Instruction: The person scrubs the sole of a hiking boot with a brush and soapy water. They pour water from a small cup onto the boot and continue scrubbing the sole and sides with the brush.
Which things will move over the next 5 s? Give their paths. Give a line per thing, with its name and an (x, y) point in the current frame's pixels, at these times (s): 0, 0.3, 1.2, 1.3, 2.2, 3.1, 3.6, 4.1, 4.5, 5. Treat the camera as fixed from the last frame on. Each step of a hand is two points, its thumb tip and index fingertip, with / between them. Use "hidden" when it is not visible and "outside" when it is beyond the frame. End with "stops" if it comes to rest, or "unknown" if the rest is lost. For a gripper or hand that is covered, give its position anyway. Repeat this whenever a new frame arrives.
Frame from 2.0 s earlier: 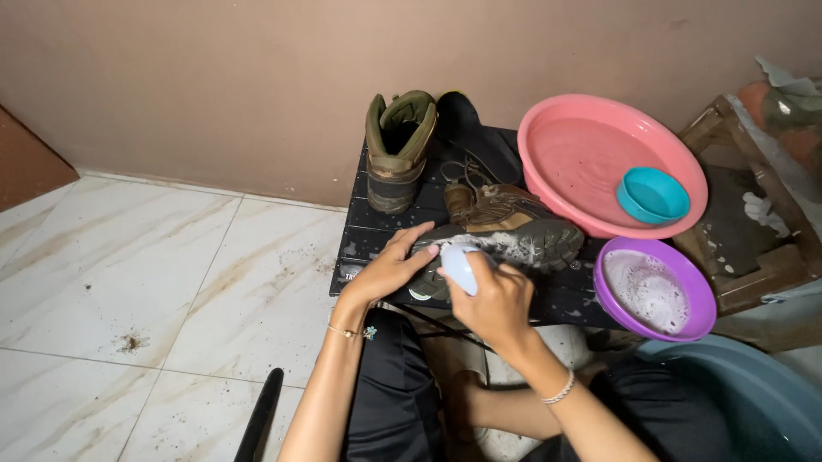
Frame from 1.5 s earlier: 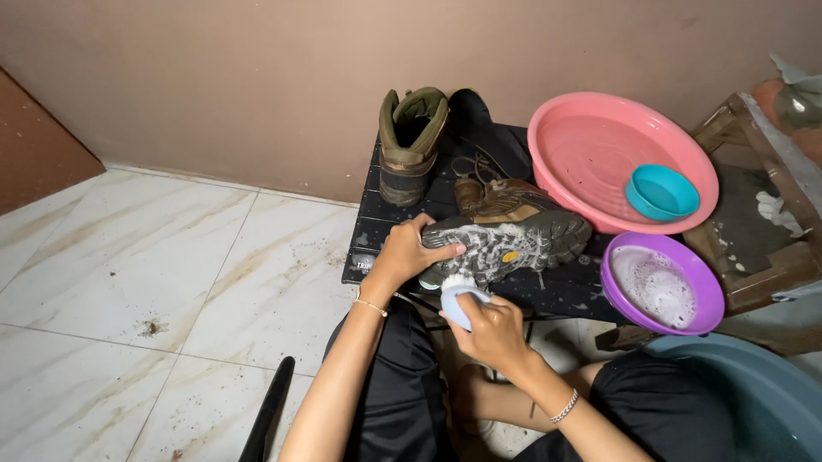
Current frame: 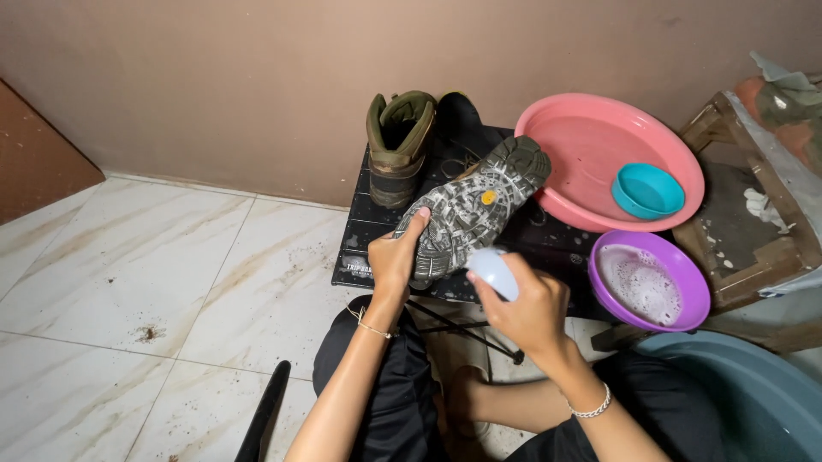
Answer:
brown hiking boot with yellow sole logo: (470, 209) (469, 205) (474, 204) (473, 201) (483, 192) (487, 191) (485, 197) (484, 199) (481, 203) (477, 203)
pale blue scrub brush: (492, 272) (502, 259) (500, 258) (513, 239) (465, 290) (508, 252) (645, 255) (509, 256) (522, 239) (488, 247)
left hand: (426, 218)/(416, 238) (432, 214)/(422, 237) (440, 211)/(436, 236) (444, 210)/(439, 235) (444, 216)/(458, 235) (448, 219)/(456, 235) (440, 215)/(448, 239) (440, 213)/(446, 239) (438, 216)/(444, 240) (432, 228)/(433, 245)
right hand: (476, 274)/(493, 266) (486, 263)/(497, 255) (487, 252)/(501, 245) (498, 238)/(512, 232) (452, 297)/(465, 280) (488, 255)/(508, 245) (626, 258)/(652, 253) (490, 265)/(504, 253) (503, 241)/(518, 236) (469, 249)/(483, 247)

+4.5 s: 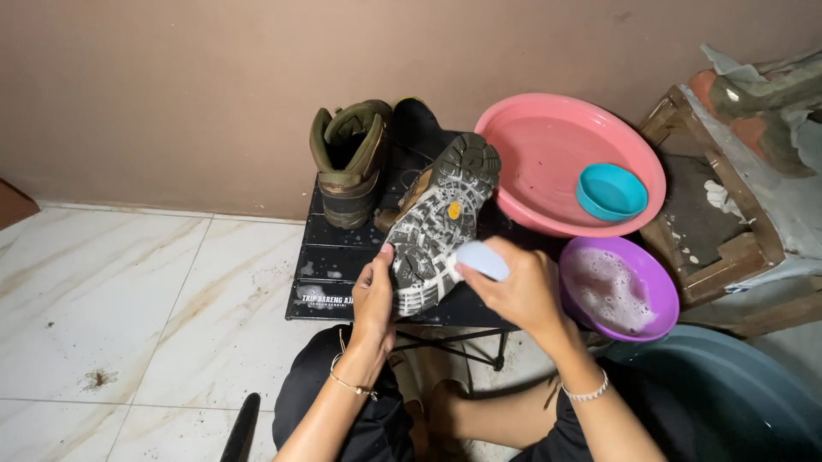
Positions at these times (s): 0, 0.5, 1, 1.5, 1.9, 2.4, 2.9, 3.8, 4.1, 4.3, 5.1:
brown hiking boot with yellow sole logo: (438, 221) (437, 218) (439, 221) (437, 215) (432, 216) (433, 219) (431, 221) (430, 226) (427, 231) (424, 229) (423, 241)
pale blue scrub brush: (482, 261) (446, 272) (452, 283) (427, 273) (406, 295) (413, 287) (452, 247) (478, 253) (470, 258) (473, 237) (466, 251)
left hand: (392, 239)/(403, 263) (390, 249)/(394, 265) (389, 252)/(399, 273) (395, 241)/(405, 262) (390, 245)/(399, 263) (392, 249)/(398, 264) (408, 251)/(400, 269) (392, 251)/(384, 266) (388, 253)/(379, 268) (386, 252)/(379, 270) (398, 274)/(381, 279)
right hand: (461, 264)/(477, 257) (426, 276)/(440, 272) (438, 297)/(449, 280) (409, 285)/(425, 273) (392, 313)/(401, 292) (405, 304)/(410, 286) (434, 254)/(451, 243) (459, 260)/(473, 252) (449, 270)/(458, 264) (451, 244)/(465, 240) (446, 261)/(457, 250)

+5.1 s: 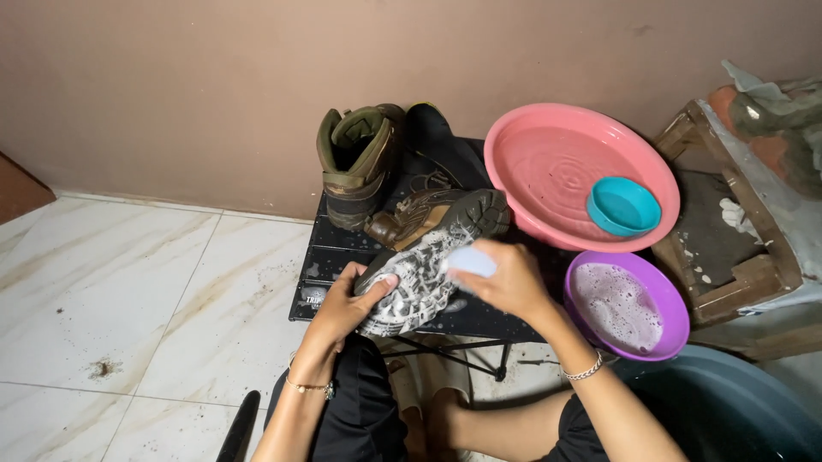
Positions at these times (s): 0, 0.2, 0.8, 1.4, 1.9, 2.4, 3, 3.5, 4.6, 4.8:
brown hiking boot with yellow sole logo: (428, 250) (428, 249) (441, 250) (440, 252) (437, 267) stops
pale blue scrub brush: (471, 262) (455, 269) (472, 266) (493, 249) (465, 260) (460, 287) (457, 273) (438, 304) (467, 291) (508, 250)
left hand: (401, 282)/(384, 286) (398, 281)/(381, 285) (420, 283)/(377, 251) (430, 270)/(401, 260) (414, 271)/(403, 272) (409, 259)/(412, 261) (403, 254)/(411, 256) (404, 255)/(409, 259) (408, 255)/(415, 255) (399, 256)/(402, 253)
right hand: (450, 271)/(462, 261) (433, 278)/(446, 269) (448, 270)/(463, 270) (476, 249)/(492, 249) (450, 267)/(477, 263) (442, 292)/(461, 283) (443, 280)/(465, 274) (419, 318)/(430, 302) (452, 299)/(474, 291) (496, 253)/(515, 251)

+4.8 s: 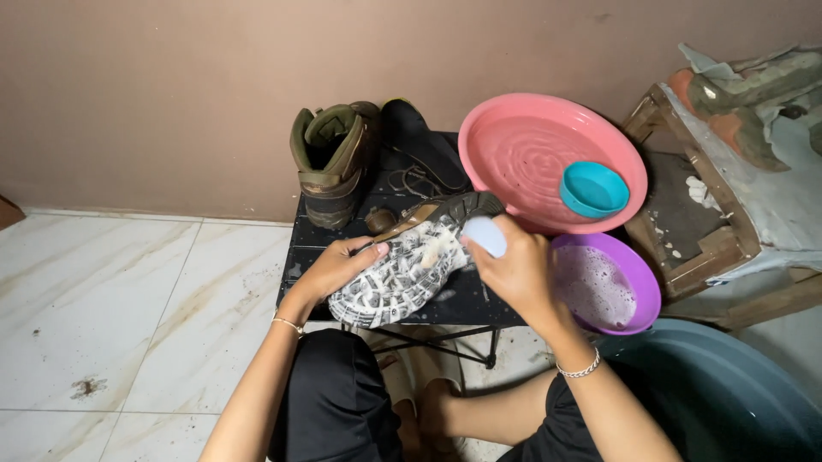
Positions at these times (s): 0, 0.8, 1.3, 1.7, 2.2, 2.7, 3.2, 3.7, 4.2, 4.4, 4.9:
pale blue scrub brush: (483, 236) (478, 219) (468, 218) (461, 212) (466, 210) (469, 221) (589, 238) (544, 232) (477, 266) (500, 248) (469, 271)
left hand: (378, 249)/(382, 246) (384, 254)/(384, 243) (391, 257)/(391, 246) (389, 255)/(389, 247) (395, 256)/(393, 245) (393, 253)/(394, 245) (388, 258)/(399, 227) (405, 253)/(407, 232) (422, 301)/(412, 230) (422, 299)/(410, 228) (428, 307)/(409, 229)
right hand: (472, 240)/(490, 236) (465, 216)/(480, 214) (454, 223)/(469, 215) (444, 210)/(467, 208) (448, 215)/(475, 213) (448, 226)/(481, 222) (566, 242)/(592, 239) (529, 236)/(549, 234) (460, 275)/(481, 265) (480, 252)/(505, 248) (449, 275)/(470, 270)

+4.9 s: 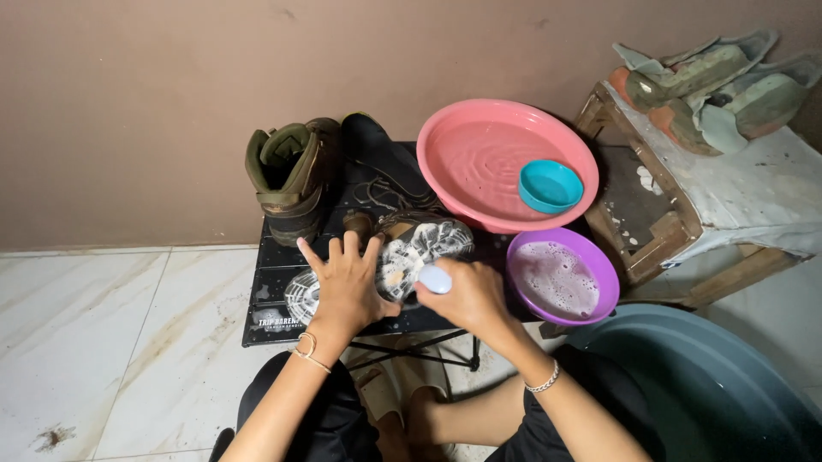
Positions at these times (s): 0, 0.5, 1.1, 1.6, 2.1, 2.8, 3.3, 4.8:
pale blue scrub brush: (435, 278) (478, 243) (470, 238) (442, 260) (483, 230) (464, 262) (490, 229) (456, 250)
left hand: (400, 318)/(375, 242) (384, 262)/(379, 235) (406, 298)/(368, 231) (406, 298)/(372, 232) (396, 305)/(375, 237) (395, 302)/(371, 235) (398, 303)/(374, 236) (393, 312)/(380, 240)
right hand: (416, 284)/(437, 278) (456, 248)/(482, 247) (452, 238)/(475, 237) (423, 261)/(448, 268) (464, 230)/(490, 239) (448, 271)/(470, 271) (471, 233)/(487, 244) (439, 258)/(467, 264)

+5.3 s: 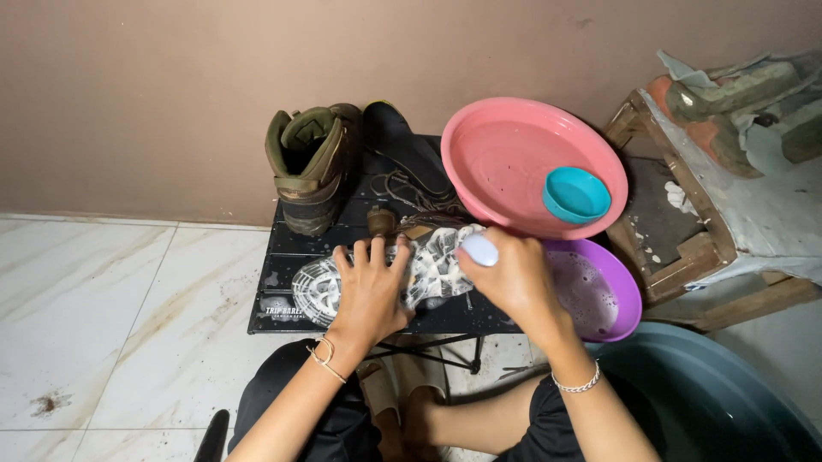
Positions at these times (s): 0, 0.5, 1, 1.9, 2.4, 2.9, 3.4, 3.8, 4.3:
pale blue scrub brush: (479, 249) (498, 218) (464, 253) (431, 289) (474, 233) (444, 237) (431, 267) (453, 249) (425, 294)
left hand: (406, 312)/(402, 241) (406, 311)/(403, 241) (410, 311)/(401, 238) (404, 296)/(399, 232) (412, 307)/(402, 237) (418, 303)/(404, 233) (410, 306)/(396, 237) (364, 304)/(344, 263) (382, 279)/(358, 253)
right hand: (460, 251)/(480, 245) (476, 219)/(502, 226) (448, 253)/(466, 251) (416, 297)/(431, 294) (455, 234)/(475, 235) (424, 239)/(450, 240) (414, 268)/(440, 272) (433, 241)/(460, 256) (403, 299)/(430, 303)

